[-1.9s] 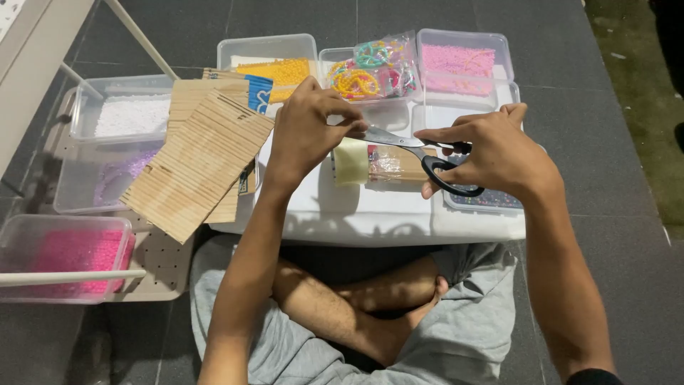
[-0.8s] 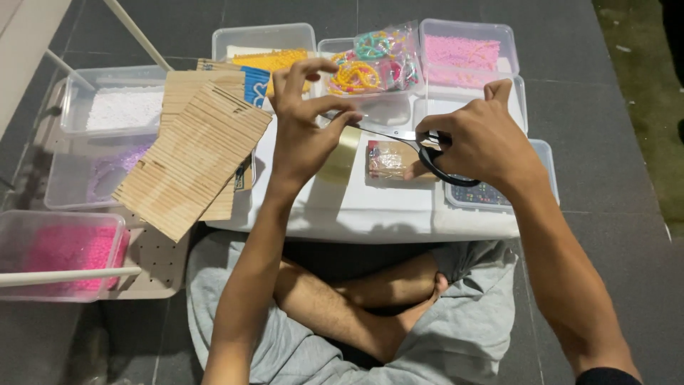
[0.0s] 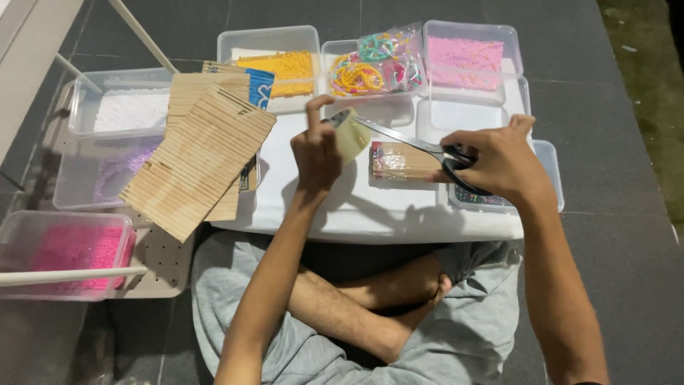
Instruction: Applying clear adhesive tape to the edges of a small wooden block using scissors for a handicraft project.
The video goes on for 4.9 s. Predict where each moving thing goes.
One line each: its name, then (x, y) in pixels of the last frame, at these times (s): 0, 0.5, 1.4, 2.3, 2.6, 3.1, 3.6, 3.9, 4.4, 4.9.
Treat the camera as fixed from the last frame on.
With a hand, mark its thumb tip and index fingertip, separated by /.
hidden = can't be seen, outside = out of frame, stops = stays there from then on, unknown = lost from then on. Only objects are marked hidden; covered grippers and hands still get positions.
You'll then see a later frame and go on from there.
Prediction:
roll of clear tape: (348, 134) (340, 133) (305, 133) (302, 140) stops
black-handled scissors: (433, 149) (471, 159) (469, 161) stops
left hand: (334, 127)/(335, 105) (335, 150)/(334, 102) (351, 171)/(331, 127) (391, 166)/(370, 168) (389, 167)/(369, 173) (379, 171)/(364, 170) (378, 171)/(366, 167) stops
right hand: (431, 178)/(444, 149) (450, 197)/(474, 150) (469, 199)/(496, 168) (390, 159)/(392, 160) (397, 157)/(395, 157) (381, 145)/(385, 138) (373, 151)/(376, 139) (372, 151)/(377, 137) (376, 158)/(367, 149) (371, 160)/(366, 146)

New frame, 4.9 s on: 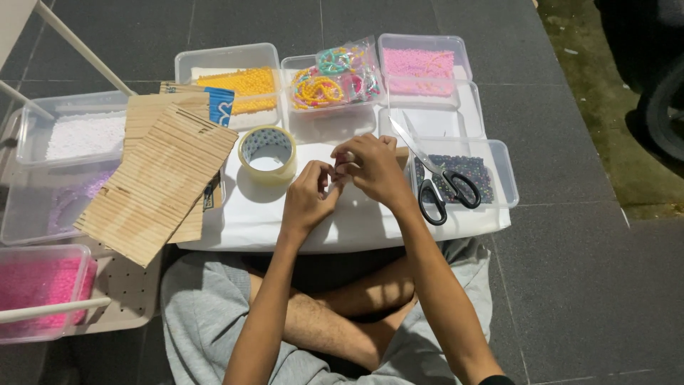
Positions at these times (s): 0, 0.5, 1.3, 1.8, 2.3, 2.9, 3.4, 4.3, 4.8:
roll of clear tape: (267, 154) (267, 154) (267, 154) (267, 154) (267, 149) (309, 155) (308, 159) (308, 165) (308, 169)
small brown block with red end: (371, 165) (359, 167) (357, 168) (356, 168) (361, 168) stops
left hand: (344, 183)/(333, 178) (333, 181)/(333, 172) (333, 178)/(329, 162) (333, 169)/(331, 145) (294, 175)/(287, 142) (312, 167)/(306, 145) (307, 171)/(305, 142) (297, 130)/(296, 131) (302, 134)/(311, 134)
right hand: (339, 168)/(333, 155) (343, 194)/(334, 167) (348, 188)/(340, 171) (348, 186)/(342, 173) (347, 184)/(341, 173) (314, 184)/(321, 169) (310, 187)/(310, 179) (313, 195)/(317, 195) (315, 196)/(320, 195)

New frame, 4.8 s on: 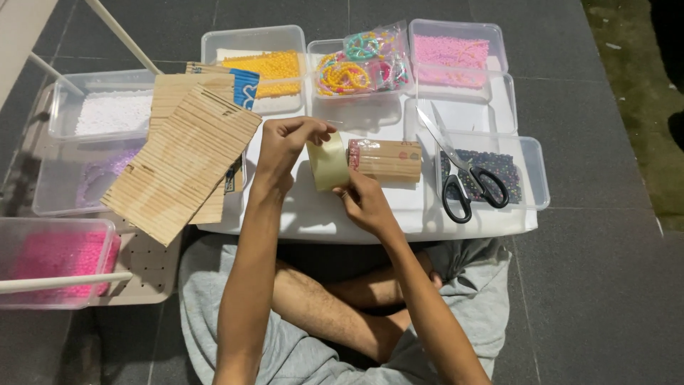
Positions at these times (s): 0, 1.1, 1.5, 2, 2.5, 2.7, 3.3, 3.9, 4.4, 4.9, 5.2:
left hand: (324, 124)/(333, 125) (331, 153)/(322, 137) (323, 141)/(310, 128) (322, 145)/(316, 149) (323, 141)/(321, 149) (323, 136)/(318, 153) (323, 148)/(327, 156) (333, 146)/(333, 148) (331, 153)/(335, 144) (322, 120)/(332, 126) (328, 130)/(334, 134)

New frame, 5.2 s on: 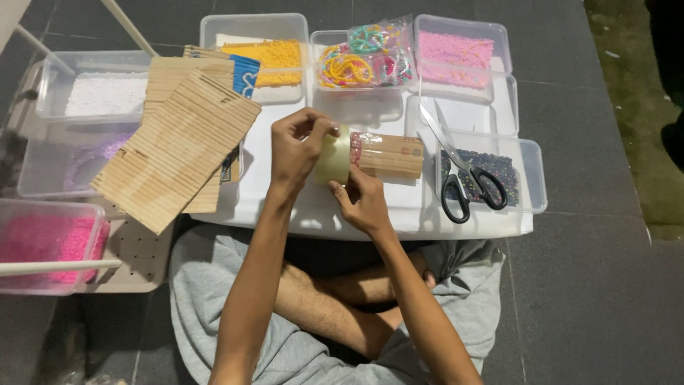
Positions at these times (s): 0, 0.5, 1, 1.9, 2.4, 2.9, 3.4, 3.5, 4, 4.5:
roll of clear tape: (332, 153) (332, 156) (334, 161) (335, 159) (339, 160) (342, 163) (342, 160) (342, 161) (336, 162) (341, 166)
black-handled scissors: (454, 160) (454, 160) (454, 160) (454, 160) (458, 164) (474, 151) (439, 171) (431, 167) (423, 162) (409, 158)
left hand: (332, 123)/(337, 128) (311, 146)/(349, 142) (347, 131)/(358, 132) (350, 136)/(356, 130) (358, 132)/(357, 127) (359, 138)/(360, 131) (355, 137)/(356, 128) (355, 138)/(357, 127) (353, 136)/(352, 128) (354, 142)/(353, 132)
right hand: (326, 182)/(338, 187) (329, 182)/(339, 188) (326, 184)/(339, 191) (341, 189)/(346, 171) (447, 206)/(472, 185) (470, 190)/(514, 159) (450, 235)/(460, 168) (446, 231)/(451, 166) (436, 217)/(444, 152) (425, 216)/(428, 148)

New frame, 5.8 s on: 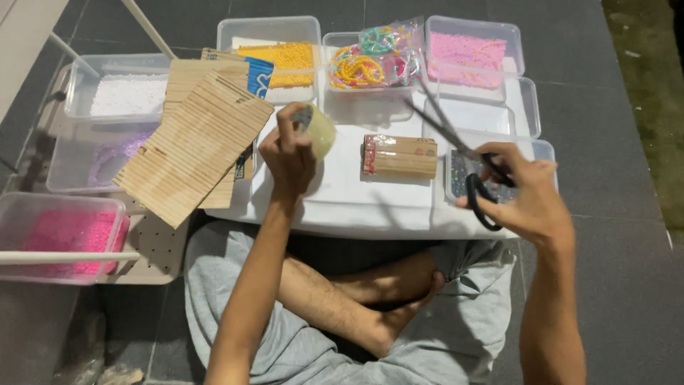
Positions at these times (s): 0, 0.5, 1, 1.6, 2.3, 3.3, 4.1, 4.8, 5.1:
roll of clear tape: (314, 132) (304, 138) stops
left hand: (304, 128)/(303, 105) (356, 174)/(329, 128) (386, 173)/(368, 161) (389, 177)/(369, 178) (372, 161)/(362, 163) (369, 163)/(359, 167) (367, 164)/(357, 167) (375, 173)/(374, 175) (325, 150)/(325, 149)
right hand: (458, 205)/(477, 152) (466, 197)/(487, 166) (479, 188)/(486, 167) (392, 169)/(395, 163) (377, 162)/(379, 155) (381, 163)/(380, 153) (386, 164)/(376, 150) (378, 172)/(371, 148) (377, 171)/(376, 144)

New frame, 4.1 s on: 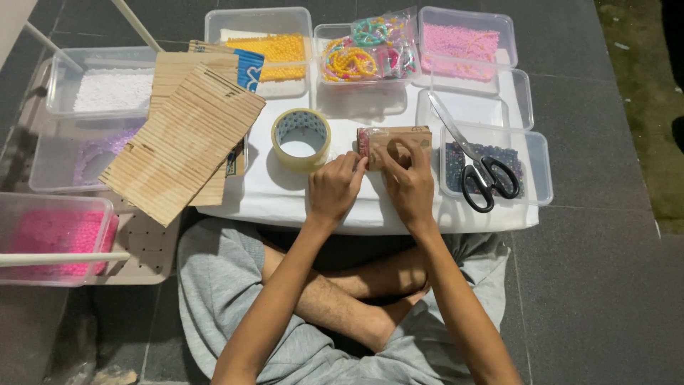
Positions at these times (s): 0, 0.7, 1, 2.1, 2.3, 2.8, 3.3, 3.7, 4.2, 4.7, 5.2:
roll of clear tape: (300, 139) (300, 139) (301, 136) (343, 150) stops
left hand: (364, 159)/(354, 162) (372, 168)/(371, 171) (321, 145)/(321, 143) (353, 134)/(356, 127) (353, 127)/(348, 131) (304, 119)/(309, 126) (307, 132)/(306, 141) (303, 143)/(296, 124) (309, 164)/(313, 151) (303, 171)/(318, 161) (346, 164)/(345, 137)
right hand: (383, 159)/(373, 145) (375, 167)/(367, 142) (374, 166)/(373, 138) (340, 183)/(347, 172) (339, 183)/(342, 174) (346, 181)/(346, 172) (341, 183)/(346, 173) stops

